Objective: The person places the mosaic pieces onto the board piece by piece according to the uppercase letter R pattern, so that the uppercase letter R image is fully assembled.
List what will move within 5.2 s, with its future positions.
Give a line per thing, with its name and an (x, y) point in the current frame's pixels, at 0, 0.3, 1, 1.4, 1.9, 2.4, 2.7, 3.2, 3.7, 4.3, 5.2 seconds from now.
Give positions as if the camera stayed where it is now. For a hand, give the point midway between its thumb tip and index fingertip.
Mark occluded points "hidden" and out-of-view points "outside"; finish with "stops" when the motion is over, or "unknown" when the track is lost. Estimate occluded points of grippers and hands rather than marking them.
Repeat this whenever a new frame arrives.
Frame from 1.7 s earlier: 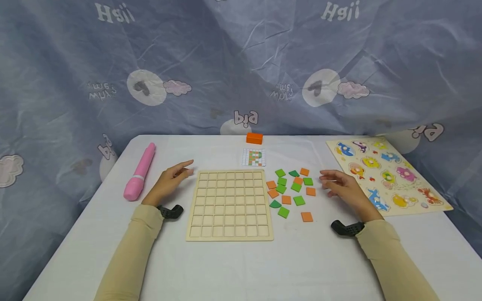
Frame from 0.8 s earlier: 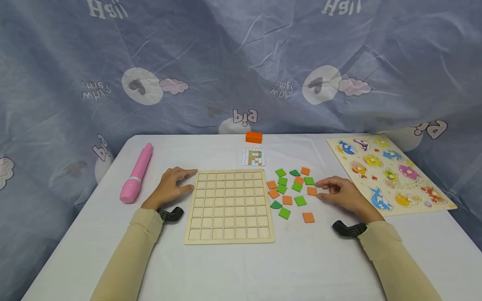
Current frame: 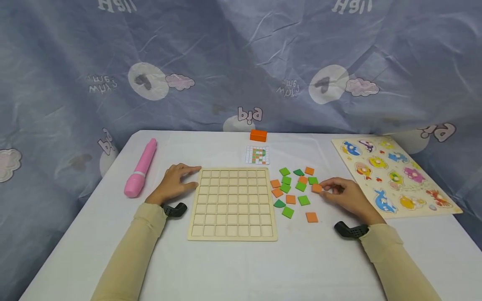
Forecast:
orange square tile: (317, 188) (318, 186) (308, 184) (298, 183) (280, 183) (265, 181) (258, 179) (242, 177) (229, 178) (224, 180) (224, 181)
right hand: (327, 190) (327, 188) (317, 186) (306, 184) (289, 183) (274, 181) (267, 178) (252, 177) (238, 178) (232, 180) (231, 179)

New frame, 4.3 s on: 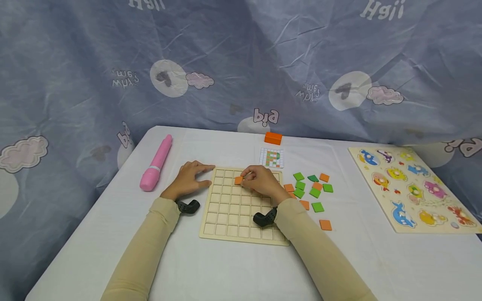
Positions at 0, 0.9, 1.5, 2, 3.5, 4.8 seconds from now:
right hand: (246, 181) (246, 180) (262, 179) (291, 186) (332, 197) (329, 205)

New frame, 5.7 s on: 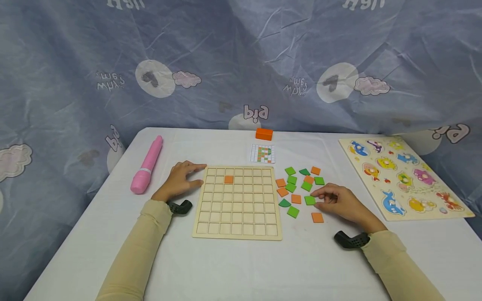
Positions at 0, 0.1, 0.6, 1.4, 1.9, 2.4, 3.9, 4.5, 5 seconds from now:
light green square tile: (310, 200) (310, 201) (308, 198) (287, 187) (270, 181) (255, 178) (239, 179) stops
right hand: (320, 202) (319, 202) (318, 199) (295, 189) (278, 183) (263, 180) (246, 180) (246, 178) (265, 182)

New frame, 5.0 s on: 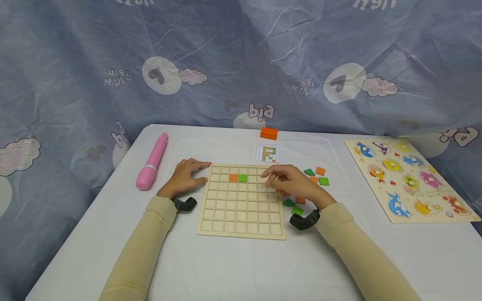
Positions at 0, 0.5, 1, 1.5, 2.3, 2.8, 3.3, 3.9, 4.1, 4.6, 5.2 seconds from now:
orange square tile: (322, 217) (322, 217) (322, 217) (322, 217) (322, 218) (322, 216) (317, 211) (295, 195) (287, 189) (269, 179) (256, 177)
right hand: (270, 181) (305, 194) (330, 206) (332, 210) (332, 219) (333, 218) (327, 212) (305, 196) (297, 190) (279, 181) (264, 178)

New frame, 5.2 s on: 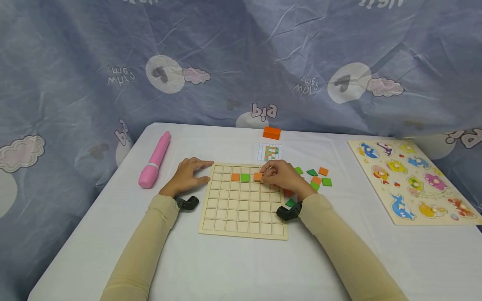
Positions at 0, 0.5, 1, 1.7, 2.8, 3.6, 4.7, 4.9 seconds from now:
right hand: (266, 178) (264, 179) (263, 179) (278, 181) (302, 200) (297, 206) (298, 200) (300, 198)

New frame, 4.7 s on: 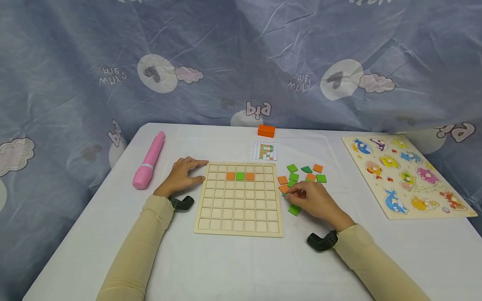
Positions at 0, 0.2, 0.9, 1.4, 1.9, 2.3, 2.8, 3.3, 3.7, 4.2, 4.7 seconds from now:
dark green quarter-circle tile: (286, 195) (287, 192) (292, 189) (283, 179) (271, 173) (264, 173) (259, 177) stops
right hand: (293, 198) (295, 195) (301, 188) (291, 177) (279, 171) (271, 170) (265, 174) (265, 175) (265, 175) (281, 183) (304, 199)

